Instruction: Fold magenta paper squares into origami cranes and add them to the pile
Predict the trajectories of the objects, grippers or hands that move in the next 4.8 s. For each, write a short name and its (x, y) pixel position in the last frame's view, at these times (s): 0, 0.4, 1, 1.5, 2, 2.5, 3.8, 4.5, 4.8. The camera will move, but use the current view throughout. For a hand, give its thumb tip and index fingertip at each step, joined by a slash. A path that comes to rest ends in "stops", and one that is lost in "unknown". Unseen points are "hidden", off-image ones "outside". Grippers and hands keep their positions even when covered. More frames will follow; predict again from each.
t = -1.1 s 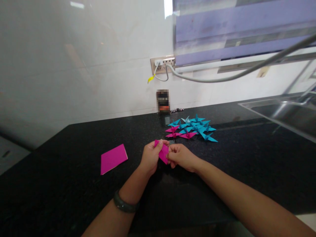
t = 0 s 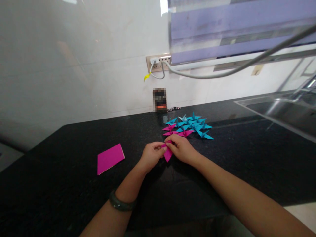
partly folded magenta origami paper: (167, 152) (163, 146) (163, 145) (163, 145) (165, 149) (163, 148) (163, 149) (164, 147) (159, 143)
left hand: (169, 149)/(168, 146) (164, 143)/(164, 143) (165, 143)/(163, 144) (165, 144)/(164, 146) (167, 145)/(167, 146) (165, 143)/(165, 146) (165, 144)/(164, 145) (166, 143)/(165, 144) (160, 139)/(159, 140)
right hand: (168, 143)/(165, 143) (166, 145)/(169, 146) (165, 142)/(166, 143) (164, 143)/(167, 145) (166, 146)/(170, 147) (164, 147)/(168, 150) (166, 144)/(165, 143) (165, 139)/(169, 148) (163, 148)/(167, 154)

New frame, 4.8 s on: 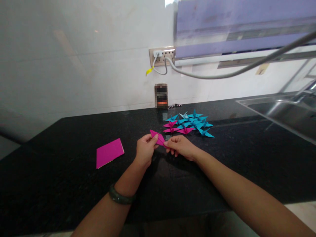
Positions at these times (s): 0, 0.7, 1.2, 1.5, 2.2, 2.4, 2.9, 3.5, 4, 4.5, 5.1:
partly folded magenta origami paper: (159, 139) (164, 136) (163, 136) (165, 140) (165, 136) (166, 135) (166, 136) (162, 135) (163, 139) (165, 138) (165, 136)
left hand: (160, 135)/(160, 136) (165, 138)/(163, 139) (167, 139)/(167, 137) (167, 140)/(169, 138) (168, 140)/(167, 138) (167, 138)/(167, 137) (169, 140)/(168, 136) (167, 140)/(165, 137) (168, 142)/(166, 136) (166, 139)/(168, 135) (164, 137)/(167, 135)
right hand: (163, 143)/(167, 150) (168, 140)/(169, 142) (169, 141)/(166, 140) (169, 136)/(168, 133) (171, 135)/(169, 133) (171, 136)/(167, 132) (171, 136)/(168, 135) (169, 140)/(167, 139) (168, 143)/(162, 144) (167, 140)/(163, 139) (166, 142)/(161, 142)

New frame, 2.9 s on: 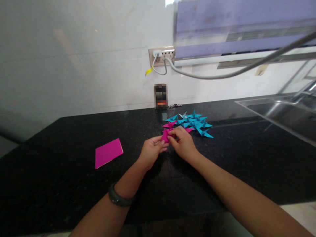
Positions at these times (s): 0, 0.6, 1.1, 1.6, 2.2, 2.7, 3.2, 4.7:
partly folded magenta origami paper: (165, 136) (161, 136) (162, 140) (165, 138) (164, 137) (164, 139) (166, 143) (164, 141)
left hand: (168, 141)/(168, 136) (166, 141)/(165, 138) (167, 143)/(165, 136) (165, 140)/(167, 135) (163, 137)/(166, 136) (163, 137)/(167, 137) (166, 139)/(166, 138) (166, 139)/(165, 140)
right hand: (170, 137)/(168, 136) (168, 140)/(167, 139) (167, 144)/(162, 145) (166, 141)/(162, 140) (165, 142)/(161, 142) (169, 144)/(162, 145) (167, 139)/(167, 139) (166, 136)/(163, 137)

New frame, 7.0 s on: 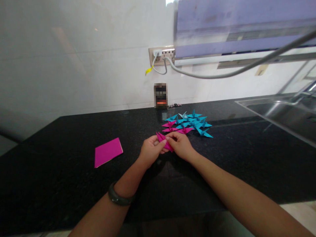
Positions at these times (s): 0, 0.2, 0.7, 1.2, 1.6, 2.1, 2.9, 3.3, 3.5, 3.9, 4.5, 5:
left hand: (167, 140)/(166, 140) (164, 137)/(164, 144) (161, 135)/(160, 138) (165, 140)/(163, 141) (166, 140)/(163, 141) (166, 140)/(163, 141) (169, 142)/(165, 142) (168, 143)/(164, 141) (169, 142)/(167, 137) (165, 137)/(165, 138) (167, 139)/(167, 140) (169, 142)/(168, 141)
right hand: (167, 139)/(165, 139) (164, 139)/(164, 142) (166, 139)/(164, 140) (169, 137)/(166, 135) (170, 134)/(166, 136) (173, 132)/(167, 132) (165, 136)/(166, 136) (170, 130)/(168, 133) (168, 133)/(166, 137) (166, 136)/(163, 138) (165, 137)/(164, 137) (165, 138)/(165, 139)

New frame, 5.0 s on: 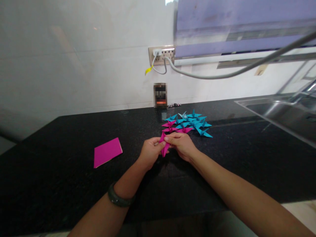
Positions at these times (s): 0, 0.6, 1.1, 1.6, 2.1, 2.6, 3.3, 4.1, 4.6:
left hand: (169, 142)/(168, 141) (167, 143)/(168, 143) (167, 143)/(167, 143) (167, 144)/(168, 147) (168, 141)/(168, 146) (169, 144)/(169, 149) (169, 144)/(170, 148) (170, 145)/(169, 149) (168, 143)/(167, 148)
right hand: (165, 138)/(165, 139) (164, 140)/(165, 141) (164, 139)/(166, 140) (164, 141)/(167, 142) (165, 138)/(165, 141) (165, 139)/(165, 141) (165, 140)/(168, 142) (165, 138)/(170, 144) (165, 139)/(165, 139)

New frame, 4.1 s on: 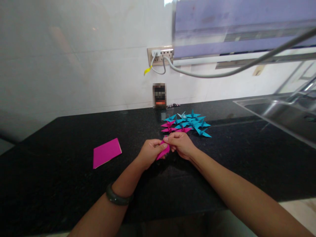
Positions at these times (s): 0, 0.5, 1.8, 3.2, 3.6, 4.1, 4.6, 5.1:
partly folded magenta origami paper: (164, 149) (164, 147) (163, 147) (164, 151) (164, 148) (163, 144) (164, 142) (164, 136)
left hand: (169, 145)/(168, 149) (167, 143)/(166, 148) (166, 143)/(166, 147) (170, 147)/(170, 152) (169, 146)/(168, 150) (169, 146)/(166, 140) (168, 143)/(162, 136) (165, 141)/(159, 134)
right hand: (164, 138)/(169, 144) (164, 139)/(164, 139) (163, 139)/(164, 141) (164, 142)/(171, 144) (166, 134)/(166, 141) (163, 138)/(166, 140) (165, 135)/(169, 139) (162, 140)/(164, 139)

